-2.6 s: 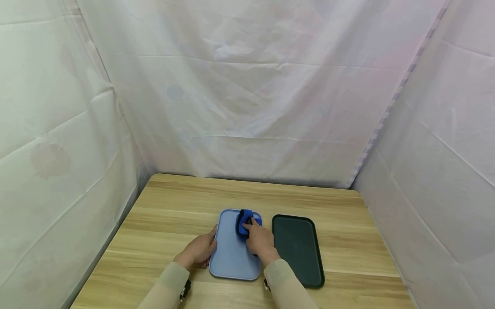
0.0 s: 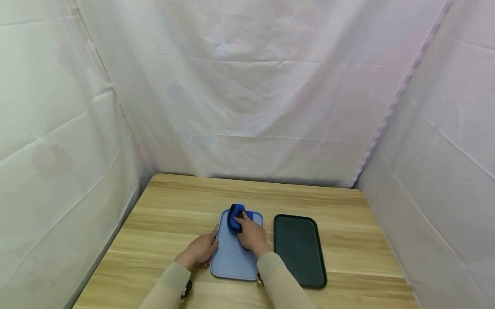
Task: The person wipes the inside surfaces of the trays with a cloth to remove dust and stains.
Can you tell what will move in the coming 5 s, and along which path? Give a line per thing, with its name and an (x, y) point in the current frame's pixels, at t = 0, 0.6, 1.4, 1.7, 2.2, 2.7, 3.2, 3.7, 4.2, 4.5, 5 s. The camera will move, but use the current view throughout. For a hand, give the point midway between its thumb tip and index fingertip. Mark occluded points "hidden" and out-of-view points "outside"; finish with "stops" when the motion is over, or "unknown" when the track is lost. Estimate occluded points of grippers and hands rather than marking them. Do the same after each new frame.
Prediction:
blue and black cleaning cloth: (238, 218) (234, 218) (230, 223) (230, 225) (229, 230) (230, 233) (229, 236) (229, 240) (230, 243) stops
right hand: (235, 227) (230, 227) (225, 233) (225, 236) (224, 240) (224, 245) (224, 249) (224, 253) (224, 257) (224, 258) (223, 261)

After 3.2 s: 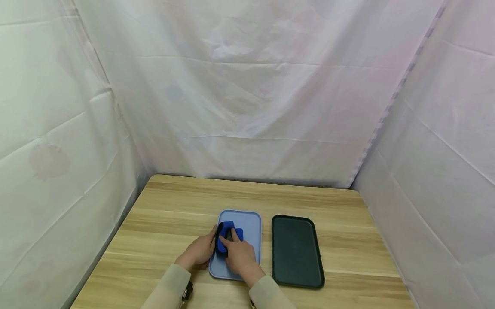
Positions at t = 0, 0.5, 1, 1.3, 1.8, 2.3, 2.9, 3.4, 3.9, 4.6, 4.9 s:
blue and black cleaning cloth: (227, 237) (228, 241) (228, 244) (227, 245) (227, 247) (227, 249) (225, 253) (226, 255) (226, 256) (230, 257) (231, 257)
right hand: (222, 249) (223, 254) (222, 257) (222, 259) (222, 262) (221, 265) (219, 266) (219, 267) (223, 271) (227, 272) (230, 271)

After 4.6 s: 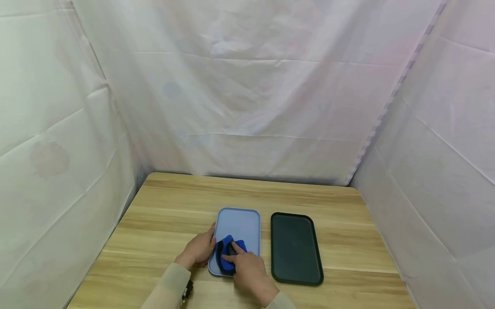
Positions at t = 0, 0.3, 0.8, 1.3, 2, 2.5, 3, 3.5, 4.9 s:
blue and black cleaning cloth: (229, 254) (230, 254) (234, 254) (237, 254) (242, 251) (243, 249) (244, 244) (245, 240) (246, 228)
right hand: (227, 269) (229, 269) (233, 268) (236, 269) (242, 265) (244, 261) (245, 256) (245, 251) (245, 238)

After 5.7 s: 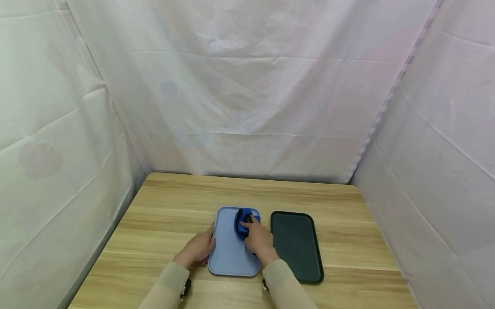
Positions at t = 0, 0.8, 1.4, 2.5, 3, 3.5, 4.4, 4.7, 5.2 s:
blue and black cleaning cloth: (246, 222) (246, 217) (244, 216) (234, 216) (231, 216) (228, 217) (227, 225) (226, 227) (226, 232)
right hand: (245, 231) (242, 225) (238, 225) (229, 224) (225, 225) (223, 226) (220, 235) (219, 238) (219, 242)

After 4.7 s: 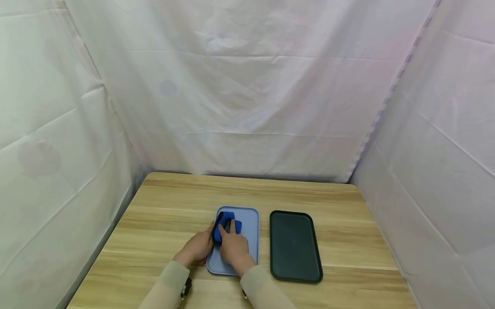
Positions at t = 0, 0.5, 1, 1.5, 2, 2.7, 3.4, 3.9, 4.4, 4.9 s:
blue and black cleaning cloth: (225, 227) (225, 231) (224, 234) (225, 237) (224, 241) (225, 245) (226, 252) (229, 254) (231, 253) (238, 249)
right hand: (218, 237) (218, 241) (218, 244) (218, 248) (218, 254) (219, 260) (227, 266) (234, 267) (236, 267) (238, 262)

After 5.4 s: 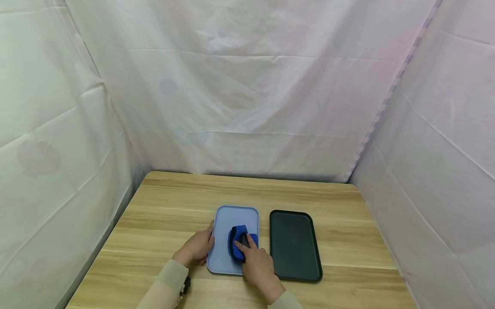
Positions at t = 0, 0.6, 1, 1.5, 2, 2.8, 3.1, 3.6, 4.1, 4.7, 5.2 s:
blue and black cleaning cloth: (241, 243) (242, 235) (243, 230) (243, 224) (243, 219) (243, 215) (240, 215) (268, 215) (292, 218) stops
left hand: (213, 231) (213, 231) (213, 231) (213, 231) (213, 231) (211, 230) (207, 229) (240, 237) (272, 257) stops
right hand: (239, 255) (240, 246) (240, 240) (240, 234) (240, 227) (239, 224) (239, 223) (269, 223) (293, 225) (293, 228) (292, 231)

